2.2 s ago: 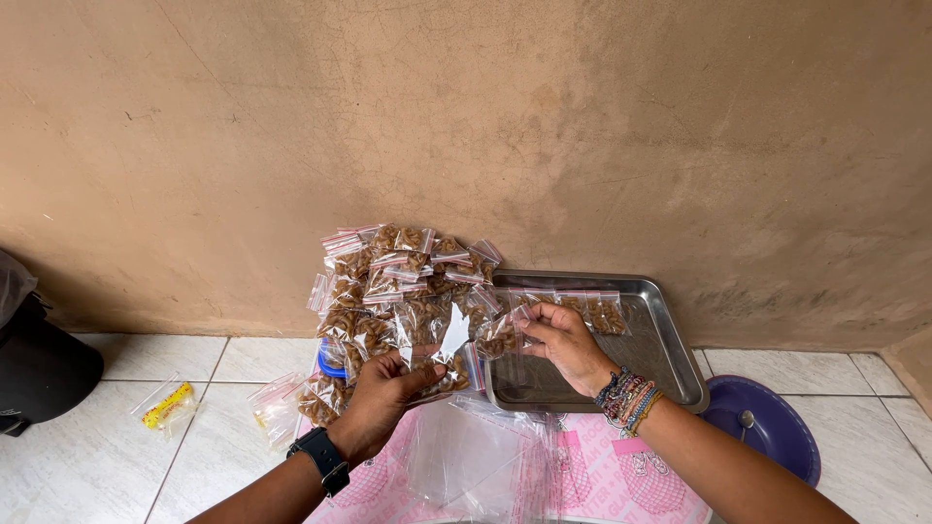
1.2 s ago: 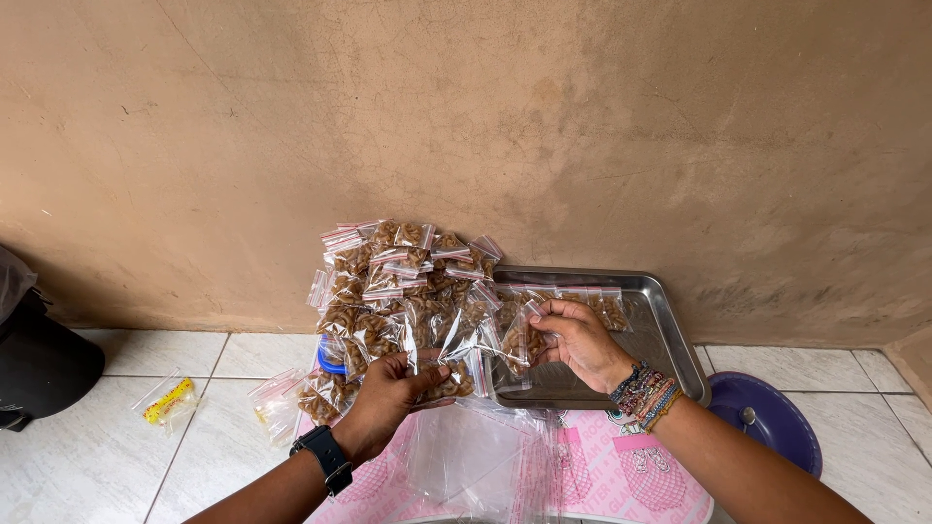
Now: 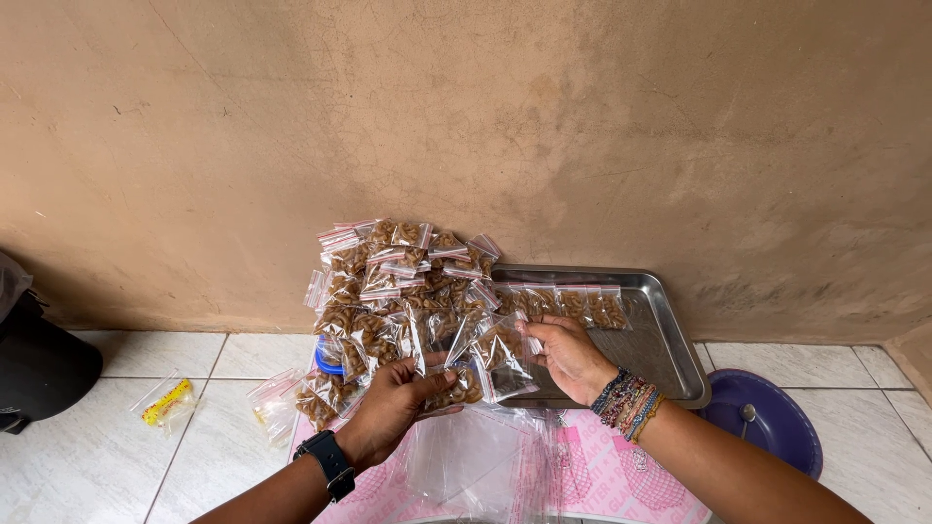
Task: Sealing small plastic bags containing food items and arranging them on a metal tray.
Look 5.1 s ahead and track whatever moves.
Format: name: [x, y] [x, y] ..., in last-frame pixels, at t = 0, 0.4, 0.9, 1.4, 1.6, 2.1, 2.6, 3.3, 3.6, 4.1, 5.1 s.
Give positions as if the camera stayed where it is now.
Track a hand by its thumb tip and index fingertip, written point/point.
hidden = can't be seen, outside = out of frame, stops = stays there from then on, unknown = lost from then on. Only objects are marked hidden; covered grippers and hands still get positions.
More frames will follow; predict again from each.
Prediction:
clear plastic bag of snack packets: [469, 367] [463, 369] [468, 377] [463, 384] [463, 388] [465, 386] [466, 395] [469, 396] [467, 398] [466, 397] [461, 392]
small zip packet of brown snacks: [502, 344] [492, 342] [477, 351] [466, 364] [463, 372] [467, 367] [463, 380] [467, 382] [464, 386] stops
left hand: [446, 381]/[453, 362] [444, 378]/[454, 361] [447, 378]/[459, 373] [435, 353]/[463, 370] [443, 364]/[459, 384] [436, 359]/[446, 383] [434, 355]/[457, 379] [456, 392]/[464, 396] [452, 382]/[448, 392] [459, 394]/[466, 396] [450, 387]/[429, 393]
right hand: [528, 327]/[517, 327] [523, 332]/[513, 328] [524, 323]/[513, 325] [497, 357]/[487, 357] [496, 360]/[485, 361] [494, 361]/[492, 351] [487, 378]/[485, 380] [486, 379]/[471, 369] [491, 373]/[482, 364] stops

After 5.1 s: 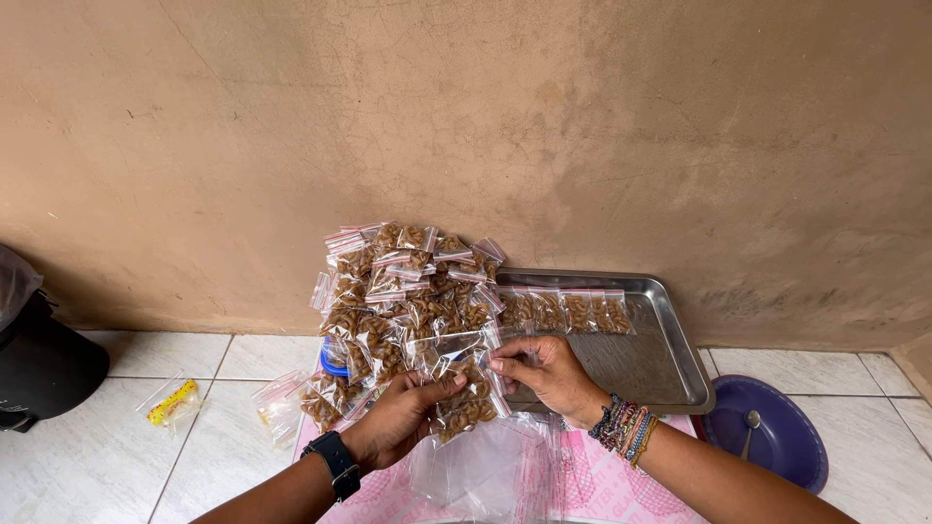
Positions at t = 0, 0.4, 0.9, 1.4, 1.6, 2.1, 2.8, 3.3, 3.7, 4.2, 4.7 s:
clear plastic bag of snack packets: [466, 390] [470, 395] [471, 393] [454, 372] [445, 364] [448, 366] [445, 367] [444, 368] [445, 370] [449, 378] [451, 377]
small zip packet of brown snacks: [465, 378] [466, 386] [465, 382] [449, 362] [440, 354] [443, 358] [440, 357] [440, 358] [440, 361] [447, 369] [447, 367]
small zip packet of brown snacks: hidden hidden hidden hidden hidden hidden [496, 329] [520, 336] [534, 355] [514, 356] [515, 350]
left hand: [455, 385]/[433, 391] [455, 385]/[439, 392] [457, 392]/[441, 396] [441, 370]/[428, 384] [429, 357]/[415, 372] [434, 362]/[428, 375] [436, 361]/[436, 374] [436, 359]/[434, 373] [435, 362]/[436, 372] [431, 354]/[452, 371] [420, 341]/[458, 360]
right hand: [496, 369]/[490, 363] [501, 377]/[490, 372] [497, 371]/[486, 363] [523, 333]/[512, 339] [528, 336]/[519, 333] [507, 369]/[494, 349] [508, 348]/[508, 337] [539, 328]/[533, 323] [542, 332]/[537, 333] [533, 337]/[528, 338] [533, 334]/[527, 337]

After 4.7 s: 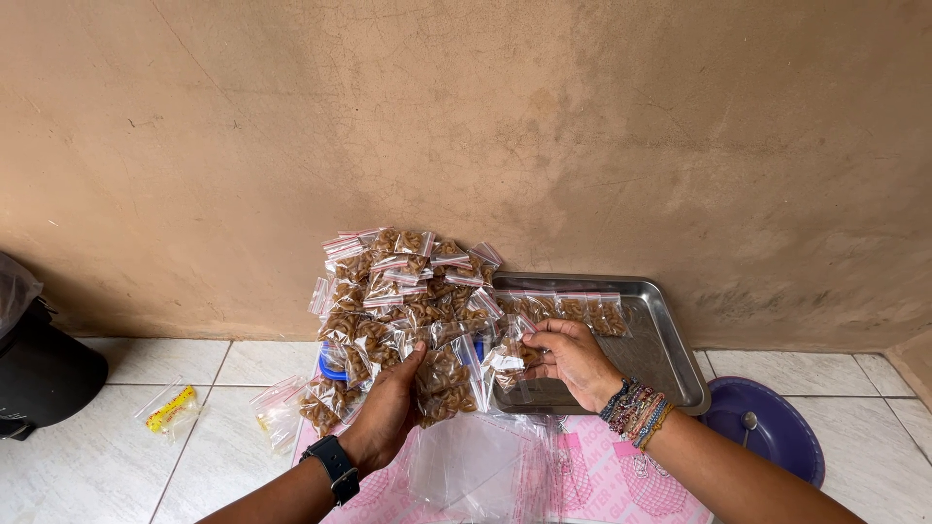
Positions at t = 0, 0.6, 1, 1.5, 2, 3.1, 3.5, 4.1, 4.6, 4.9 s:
clear plastic bag of snack packets: [449, 381] [452, 377] [454, 373] [467, 375] [474, 380] [493, 391] [497, 396] [505, 395] [512, 392] [515, 386]
small zip packet of brown snacks: [511, 354] [502, 351] [504, 341] [493, 353] [485, 354] [494, 368] [491, 369] [497, 365] [502, 360] [500, 353]
left hand: [417, 346]/[455, 365] [418, 341]/[456, 360] [409, 339]/[442, 352] [423, 340]/[461, 352] [448, 353]/[472, 363] [479, 381]/[470, 386] [486, 385]/[488, 391] [490, 374]/[496, 391] [494, 368]/[506, 386] [495, 363]/[510, 378]
right hand: [529, 338]/[523, 341] [525, 340]/[522, 339] [525, 341]/[524, 334] [518, 348]/[516, 340] [510, 353]/[515, 343] [502, 364]/[513, 366] [502, 370]/[510, 367] [508, 367]/[512, 361] [517, 356]/[525, 360] [525, 347]/[515, 344]

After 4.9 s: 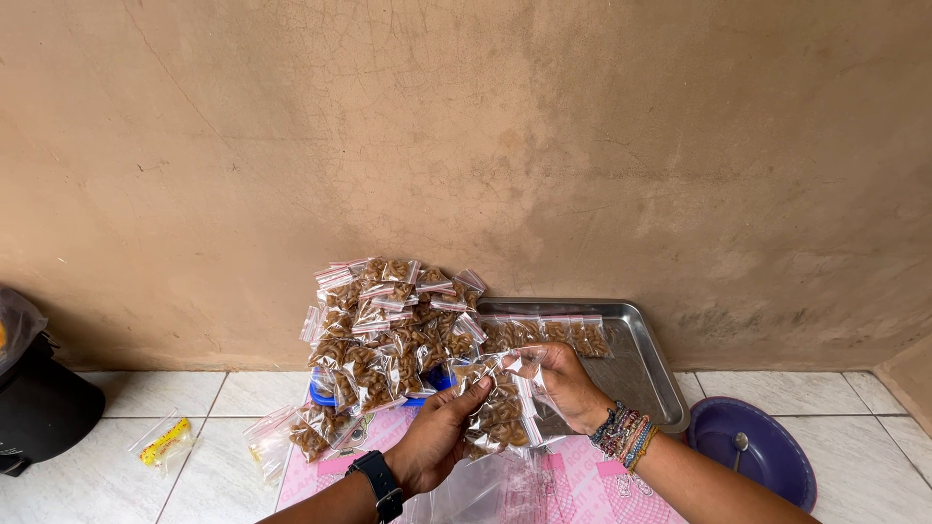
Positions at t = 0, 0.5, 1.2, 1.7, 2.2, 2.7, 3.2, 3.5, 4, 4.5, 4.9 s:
left hand: [483, 384]/[498, 399] [484, 388]/[496, 401] [478, 381]/[492, 393] [466, 375]/[481, 395] [469, 382]/[486, 393] [454, 378]/[482, 385] [449, 374]/[470, 383] [470, 396]/[471, 407] [470, 394]/[477, 408] [477, 406]/[487, 404] [464, 386]/[480, 400]
right hand: [513, 368]/[504, 366] [507, 367]/[504, 370] [493, 364]/[507, 371] [493, 365]/[497, 360] [498, 366]/[504, 371] [496, 376]/[500, 377] [497, 380]/[496, 378] [506, 378]/[500, 370] [497, 384]/[497, 382] stops

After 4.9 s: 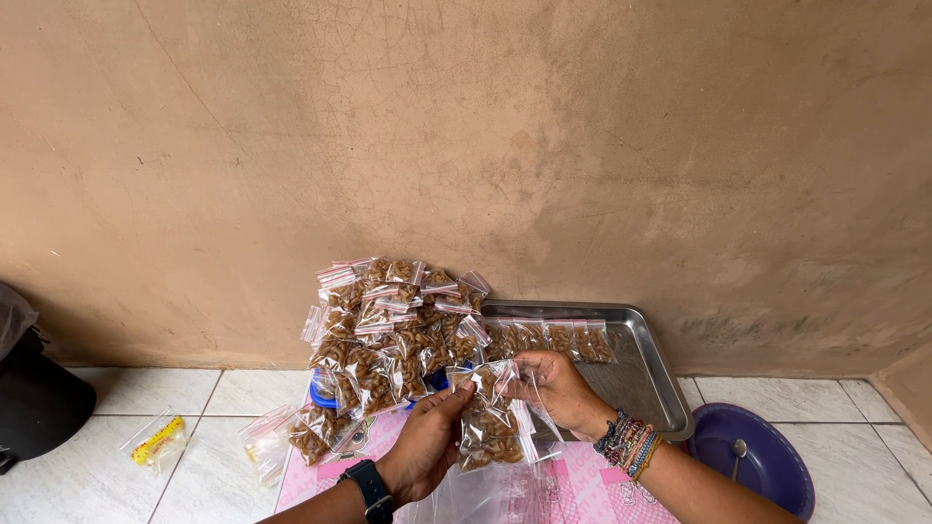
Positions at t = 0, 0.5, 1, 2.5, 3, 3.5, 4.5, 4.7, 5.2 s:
clear plastic bag of snack packets: [501, 416] [500, 418] [501, 421] [501, 417] [499, 423] [509, 464] stops
small zip packet of brown snacks: [485, 383] [487, 386] [490, 391] [486, 385] [487, 391] [506, 428] stops
left hand: [468, 389]/[484, 403] [470, 388]/[479, 405] [455, 381]/[479, 392] [479, 405]/[482, 417] [479, 404]/[476, 420] [496, 439]/[500, 450] [499, 453]/[498, 457] [499, 447]/[498, 454] [499, 459]/[502, 461]
right hand: [500, 394]/[503, 386] [502, 397]/[503, 386] [500, 402]/[503, 393] [501, 396]/[512, 395] [539, 392]/[501, 366] [514, 411]/[515, 415] [506, 431]/[511, 434] [505, 421]/[507, 426] [505, 431]/[488, 407]

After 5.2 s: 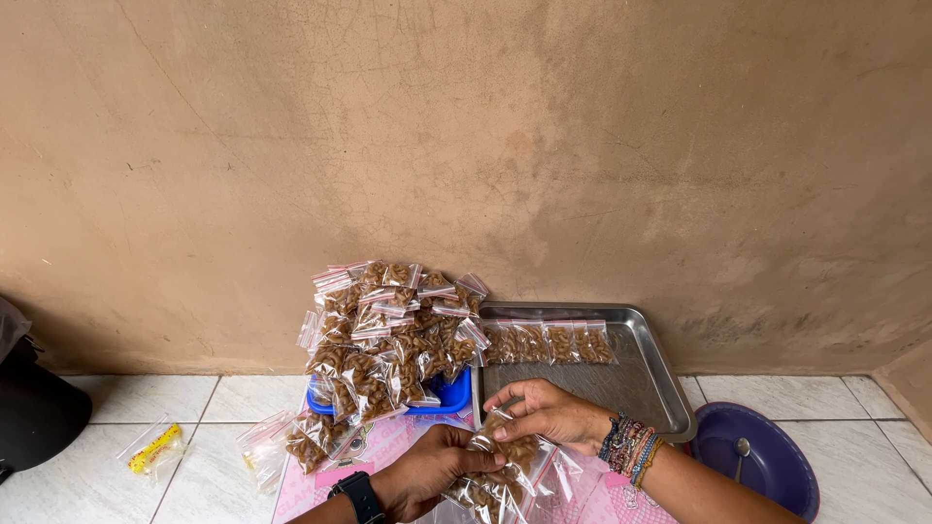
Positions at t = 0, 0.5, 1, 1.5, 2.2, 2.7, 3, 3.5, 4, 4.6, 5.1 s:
clear plastic bag of snack packets: [510, 470] [495, 442] [476, 410] [479, 422] [490, 393] [487, 393] [487, 397] [482, 383] [488, 405] [491, 409] [486, 388]
small zip packet of brown snacks: [505, 434] [494, 413] [470, 392] [470, 418] [477, 367] [474, 365] [469, 369] [456, 363] [471, 380] [472, 384] [461, 367]
left hand: [497, 463]/[501, 465] [474, 418]/[480, 430] [451, 389]/[468, 394] [463, 396]/[482, 414] [469, 408]/[465, 409] [466, 407]/[466, 402] [463, 406]/[464, 401] [453, 398]/[446, 396] [467, 414]/[462, 405] [471, 420]/[463, 420] [465, 402]/[475, 401]
right hand: [503, 434]/[486, 410] [546, 381]/[536, 378] [523, 447]/[495, 378] [502, 424]/[488, 410] [505, 388]/[506, 387] [507, 404]/[507, 389] [507, 401]/[508, 382] [540, 352]/[537, 347] [513, 395]/[513, 392] [519, 388]/[511, 388] [534, 351]/[536, 332]

